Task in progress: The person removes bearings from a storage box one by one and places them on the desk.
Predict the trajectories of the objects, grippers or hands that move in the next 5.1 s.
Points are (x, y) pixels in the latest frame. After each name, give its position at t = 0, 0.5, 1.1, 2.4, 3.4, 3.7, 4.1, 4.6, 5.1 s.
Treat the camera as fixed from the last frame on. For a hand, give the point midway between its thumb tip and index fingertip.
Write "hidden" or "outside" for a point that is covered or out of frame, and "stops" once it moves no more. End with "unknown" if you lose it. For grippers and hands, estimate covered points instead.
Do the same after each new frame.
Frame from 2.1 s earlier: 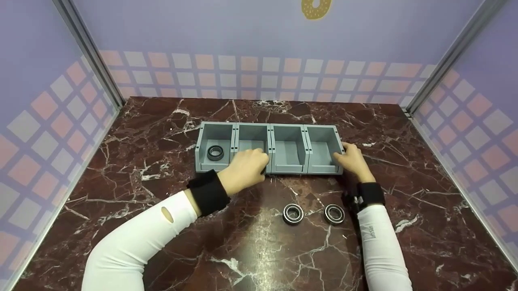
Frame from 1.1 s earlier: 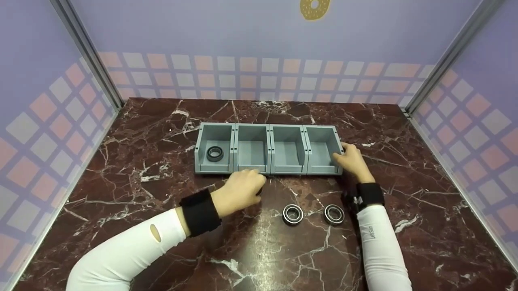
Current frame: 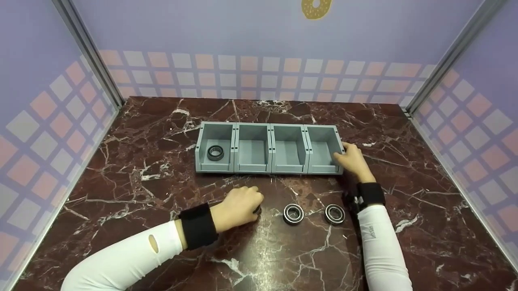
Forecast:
left hand: (250, 208) (250, 211) (251, 214) (251, 213) (252, 207) (251, 201) (248, 193) (242, 180) (237, 167)

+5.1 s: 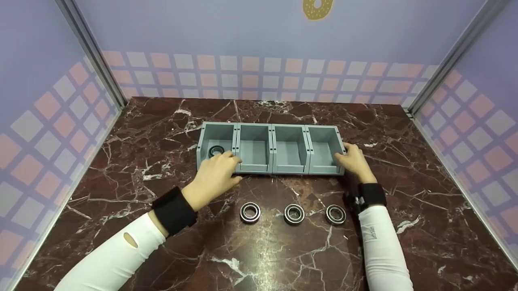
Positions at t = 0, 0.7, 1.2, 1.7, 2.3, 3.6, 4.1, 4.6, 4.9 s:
left hand: (238, 167) (231, 154) (228, 150) (226, 146) (225, 145) (222, 145) stops

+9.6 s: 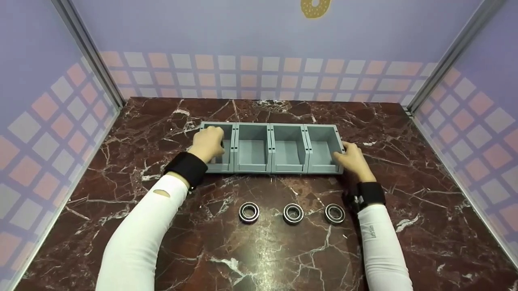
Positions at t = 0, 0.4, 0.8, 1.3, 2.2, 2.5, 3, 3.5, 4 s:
black ball bearing: (221, 144) (221, 143) (220, 145) (218, 150) (219, 167) (219, 173) (219, 184) (219, 197) (218, 206)
left hand: (217, 144) (216, 142) (216, 145) (216, 149) (215, 168) (215, 174) (216, 185) (216, 199) (214, 209)

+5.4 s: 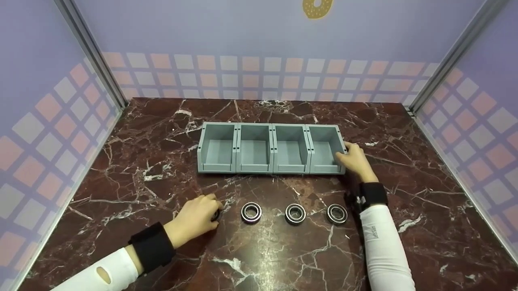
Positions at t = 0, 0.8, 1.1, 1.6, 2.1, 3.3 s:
left hand: (216, 213) (214, 213) (215, 213) (217, 214) (218, 210) (220, 178)

